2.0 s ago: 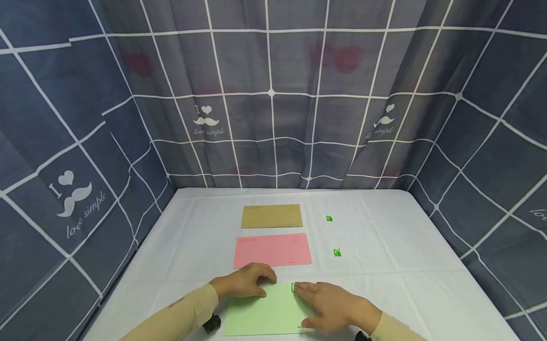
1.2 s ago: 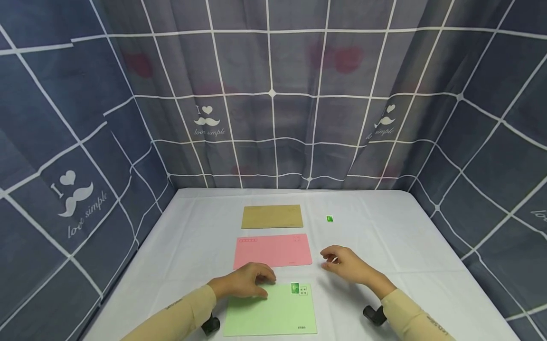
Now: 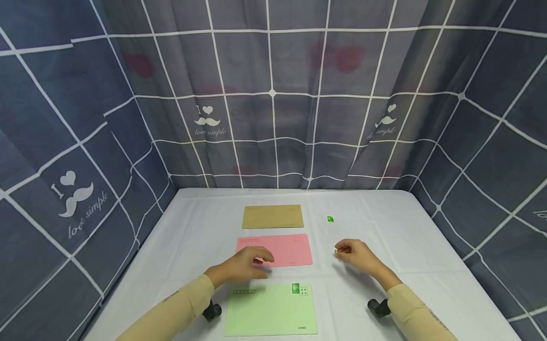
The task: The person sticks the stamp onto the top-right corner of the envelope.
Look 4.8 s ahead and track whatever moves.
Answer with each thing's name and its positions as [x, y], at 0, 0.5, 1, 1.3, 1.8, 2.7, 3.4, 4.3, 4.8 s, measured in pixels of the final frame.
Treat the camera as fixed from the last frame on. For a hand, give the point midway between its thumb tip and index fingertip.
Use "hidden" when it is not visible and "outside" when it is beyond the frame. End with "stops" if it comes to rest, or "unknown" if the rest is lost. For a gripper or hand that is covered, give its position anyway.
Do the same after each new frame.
left hand: [269, 273] [264, 255] [256, 244] [253, 243] [251, 246] [251, 256] stops

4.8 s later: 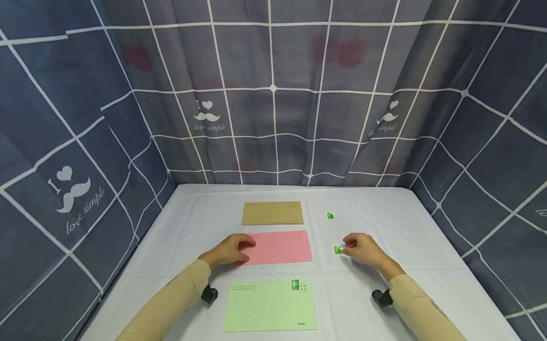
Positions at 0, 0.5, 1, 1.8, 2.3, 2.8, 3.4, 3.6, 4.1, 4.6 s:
green postage stamp: [338, 250] [338, 250] [338, 250] [337, 249] [338, 249] [337, 250] [338, 249] [337, 249] [336, 243] [335, 237]
right hand: [342, 250] [341, 248] [340, 250] [339, 252] [340, 252] [340, 250] [341, 250] [340, 249] [340, 243] [337, 237]

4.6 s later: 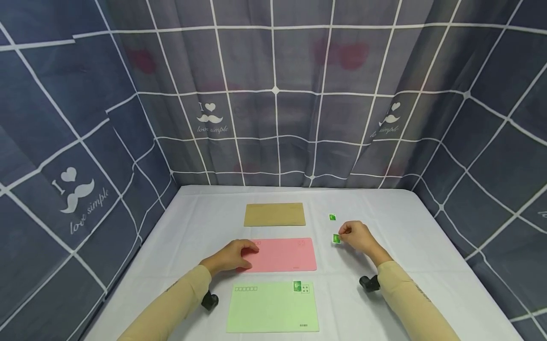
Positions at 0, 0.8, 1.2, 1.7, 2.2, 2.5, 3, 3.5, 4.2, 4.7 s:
green postage stamp: [337, 239] [325, 230] [320, 231] [312, 230] [306, 233] [303, 236] [300, 236] [297, 238] [295, 242] [295, 243]
right hand: [339, 238] [327, 229] [322, 230] [314, 229] [308, 232] [304, 234] [301, 235] [298, 237] [297, 241] [295, 242]

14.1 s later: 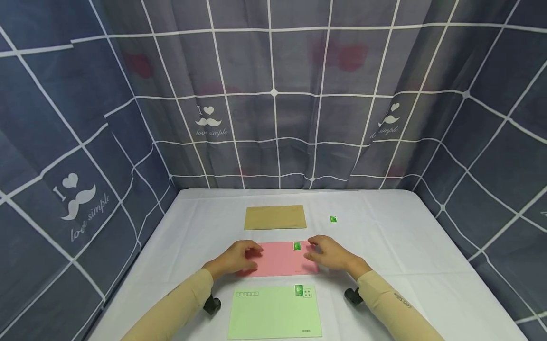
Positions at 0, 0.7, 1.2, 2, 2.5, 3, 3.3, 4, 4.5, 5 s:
left hand: [258, 262] [260, 238] [259, 226] [256, 217] [259, 219] [258, 221] [258, 222] [258, 224] stops
right hand: [305, 250] [311, 250] [317, 250] [321, 252] [328, 252] [329, 250] [333, 246] [342, 233] [340, 224] [341, 221]

